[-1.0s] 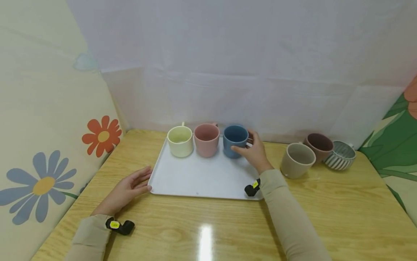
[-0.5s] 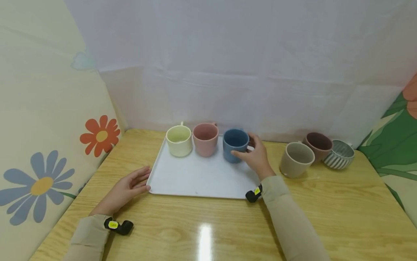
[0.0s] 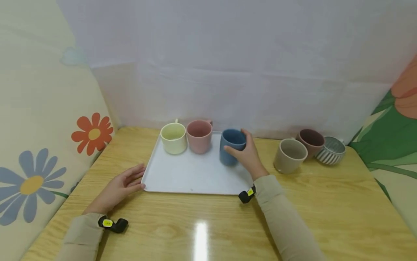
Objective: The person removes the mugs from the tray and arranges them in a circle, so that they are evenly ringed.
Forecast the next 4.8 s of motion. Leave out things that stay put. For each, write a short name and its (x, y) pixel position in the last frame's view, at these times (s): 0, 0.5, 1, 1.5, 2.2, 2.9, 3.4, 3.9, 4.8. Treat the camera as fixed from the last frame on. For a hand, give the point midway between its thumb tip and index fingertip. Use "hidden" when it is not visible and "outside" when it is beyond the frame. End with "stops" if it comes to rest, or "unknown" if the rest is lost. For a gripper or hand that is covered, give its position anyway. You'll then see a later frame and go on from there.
blue mug: (233, 146) (230, 148) (234, 149) (246, 147) (281, 144) (334, 145) (348, 153) (352, 159) (353, 167)
right hand: (221, 137) (216, 141) (221, 142) (232, 141) (268, 138) (320, 137) (337, 144) (339, 152) (340, 160)

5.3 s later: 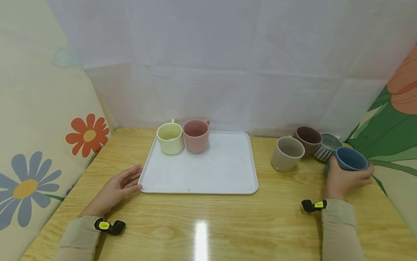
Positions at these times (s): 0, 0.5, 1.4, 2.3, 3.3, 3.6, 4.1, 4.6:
right hand: (337, 157) (339, 148) (267, 146) (215, 142) (192, 136) (189, 135) (186, 136) (185, 137)

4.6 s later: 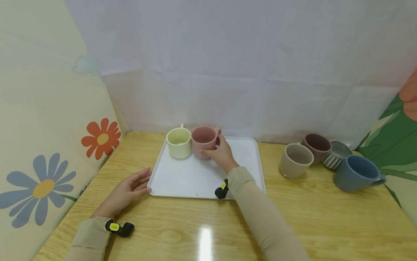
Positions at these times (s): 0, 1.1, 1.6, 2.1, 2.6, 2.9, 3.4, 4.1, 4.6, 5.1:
pink mug: (204, 143) (213, 153) (229, 152) (242, 156) (265, 164) (278, 170) (307, 177) (337, 183) (341, 187) (345, 189)
right hand: (193, 142) (203, 151) (216, 151) (229, 156) (252, 164) (264, 171) (292, 178) (320, 181) (324, 184) (326, 186)

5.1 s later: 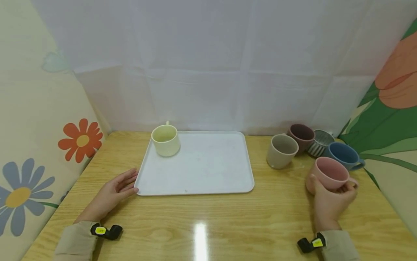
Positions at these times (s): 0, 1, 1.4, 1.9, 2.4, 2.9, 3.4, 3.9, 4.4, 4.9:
right hand: (311, 175) (313, 178) (313, 183) (302, 183) (257, 167) (218, 154) (195, 147) (172, 145) (161, 144) (156, 140)

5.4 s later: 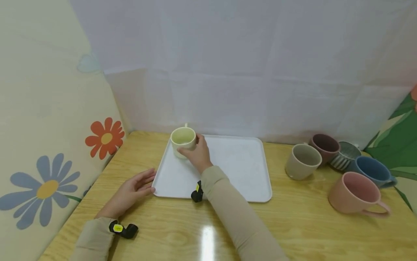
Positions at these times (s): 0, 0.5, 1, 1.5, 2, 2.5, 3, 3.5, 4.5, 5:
pale yellow mug: (184, 142) (185, 143) (186, 147) (186, 147) (190, 153) (201, 158) (215, 164) (237, 168) (281, 187) (294, 193)
right hand: (174, 140) (174, 142) (176, 145) (174, 146) (179, 150) (191, 155) (205, 161) (227, 166) (272, 182) (284, 188)

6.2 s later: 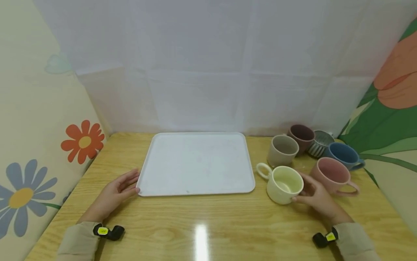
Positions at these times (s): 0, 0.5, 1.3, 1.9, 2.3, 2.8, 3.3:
pale yellow mug: (285, 185) (285, 184) (289, 181) (291, 178) (293, 178) stops
right hand: (276, 183) (281, 187) (282, 182) (281, 180) (283, 178) (284, 179) (288, 180)

